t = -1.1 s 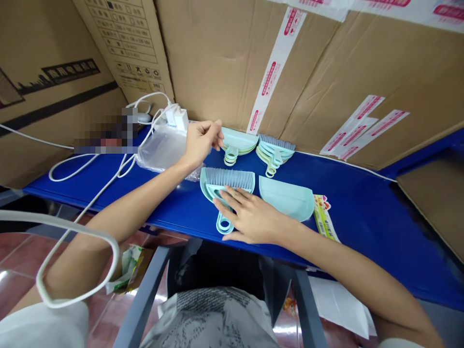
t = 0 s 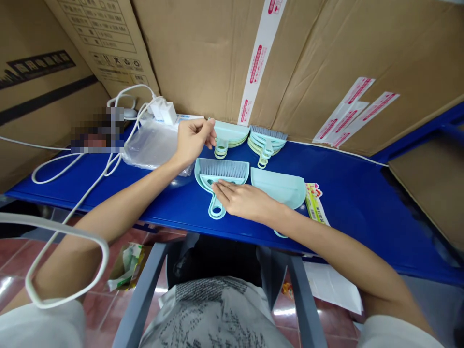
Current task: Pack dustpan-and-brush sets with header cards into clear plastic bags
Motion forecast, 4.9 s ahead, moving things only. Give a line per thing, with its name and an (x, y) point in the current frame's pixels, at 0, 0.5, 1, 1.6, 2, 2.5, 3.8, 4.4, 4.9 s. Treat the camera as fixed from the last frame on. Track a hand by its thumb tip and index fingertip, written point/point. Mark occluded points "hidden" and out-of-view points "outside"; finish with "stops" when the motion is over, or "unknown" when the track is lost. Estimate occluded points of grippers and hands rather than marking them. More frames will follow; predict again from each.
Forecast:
mint hand brush with grey bristles: (267, 140) (267, 140) (267, 140) (267, 140) (267, 140) (267, 137) (276, 195) (277, 191) (281, 195)
left hand: (220, 115)/(214, 138) (220, 116)/(215, 138) (221, 118)/(215, 140) (223, 122)/(217, 143) (222, 121)/(216, 142) (223, 124)/(217, 144) (224, 126)/(218, 148) (226, 128)/(218, 149) (229, 133)/(220, 152)
right hand: (226, 195)/(212, 187) (226, 195)/(214, 190) (217, 210)/(211, 198) (208, 221)/(207, 224) (247, 157)/(243, 157) (267, 152)/(260, 146) (293, 235)/(283, 221) (278, 227)/(271, 203) (280, 223)/(269, 206)

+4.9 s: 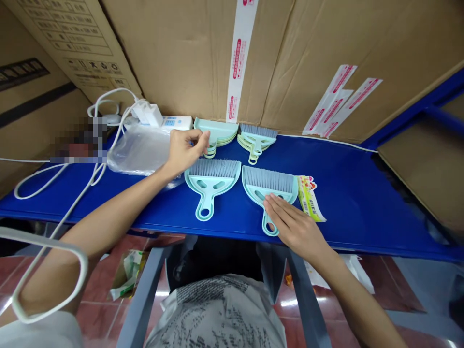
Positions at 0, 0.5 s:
left hand: (212, 129)/(206, 150) (227, 153)/(223, 162)
right hand: (273, 215)/(259, 200) (264, 227)/(257, 200)

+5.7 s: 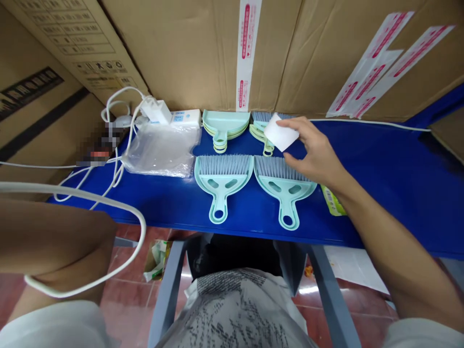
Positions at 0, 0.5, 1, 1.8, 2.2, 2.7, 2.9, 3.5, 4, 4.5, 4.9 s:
yellow-green header card: (281, 133) (267, 146) (234, 163) (226, 165) stops
yellow-green header card: (332, 199) (332, 199) (332, 199) (338, 185) (350, 165) (284, 164) (285, 167) stops
bunch of yellow-green header cards: (333, 201) (333, 201) (333, 201) (333, 201) (333, 201) (333, 201) (333, 201) (333, 201) (342, 192) (340, 200) (341, 204)
right hand: (278, 152)/(273, 124) (275, 141)/(282, 129) (276, 143)/(274, 136) (314, 168)/(322, 166) (346, 147)/(343, 145) (292, 162)/(290, 158) (294, 166)/(290, 162) (292, 169)/(288, 165) (327, 172)/(319, 165) (330, 180)/(328, 172) (327, 184)/(333, 176)

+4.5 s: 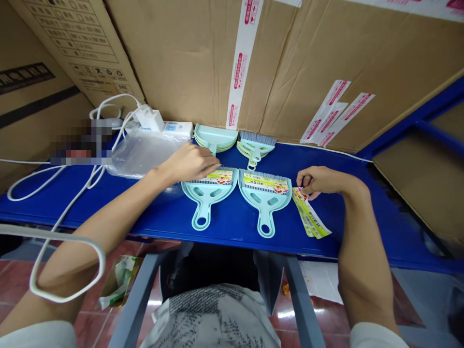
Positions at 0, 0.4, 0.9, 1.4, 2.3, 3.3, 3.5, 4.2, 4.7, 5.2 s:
bunch of yellow-green header cards: (309, 213) (309, 216) (304, 213) (302, 215) (300, 205) (299, 219) stops
left hand: (218, 165)/(212, 168) (218, 164)/(213, 168) (218, 167)/(214, 169) (218, 167)/(215, 170) (218, 167)/(214, 170) (218, 173)/(223, 169) (214, 179)/(222, 171) (216, 163)/(216, 167) stops
right hand: (302, 196)/(301, 189) (299, 199)/(304, 192) (294, 198)/(301, 191) (298, 199)/(302, 192) (296, 190)/(298, 186) (279, 175)/(278, 175) (265, 177)/(263, 178) (276, 208)/(263, 162) (277, 217)/(262, 161) (272, 176)/(264, 159)

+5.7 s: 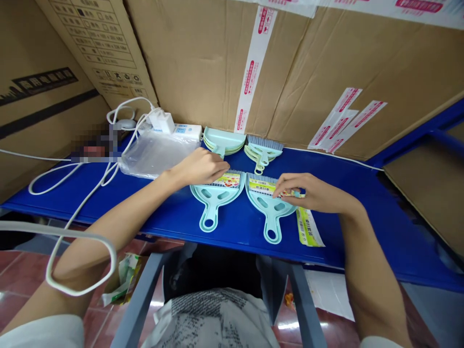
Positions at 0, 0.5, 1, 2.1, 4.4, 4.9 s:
mint hand brush with grey bristles: (271, 196) (271, 197) (274, 195) (274, 171) (279, 153) (283, 150)
mint green dustpan: (271, 199) (271, 200) (274, 198) (274, 174) (278, 154) (281, 151)
yellow-green header card: (272, 188) (272, 187) (273, 186) (278, 153) (294, 153) (296, 150)
clear plastic bag: (157, 155) (157, 155) (157, 155) (157, 155) (165, 162) (167, 161)
left hand: (225, 168)/(221, 173) (226, 169)/(222, 174) (225, 169)/(225, 174) (245, 165)/(247, 179) (160, 153)/(158, 150) (160, 159)/(162, 159)
right hand: (280, 199)/(273, 202) (277, 206)/(263, 208) (282, 203)/(269, 209) (270, 181)/(269, 186) (287, 154)/(294, 144) (290, 152)/(297, 142)

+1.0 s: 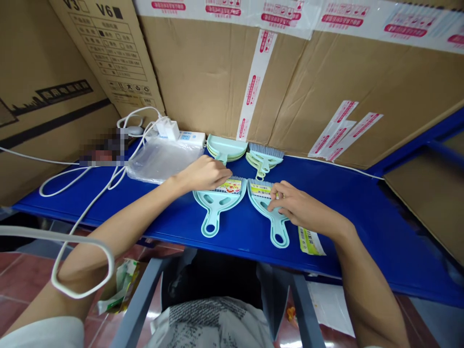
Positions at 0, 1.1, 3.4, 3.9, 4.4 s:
mint hand brush with grey bristles: (274, 201) (274, 177) (280, 160) (283, 158) (285, 154)
mint green dustpan: (274, 204) (274, 181) (278, 161) (282, 158) (284, 155)
yellow-green header card: (273, 192) (278, 161) (294, 160) (296, 158) (300, 155)
clear plastic bag: (163, 161) (163, 161) (169, 167) (171, 166) (183, 150)
left hand: (227, 175)/(227, 179) (246, 172)/(248, 185) (164, 158)/(163, 155) (164, 164)/(166, 163) (200, 146)/(201, 144)
right hand: (282, 209)/(270, 215) (270, 187)/(270, 193) (287, 161)/(294, 152) (290, 160)/(297, 150) (293, 158)/(298, 147)

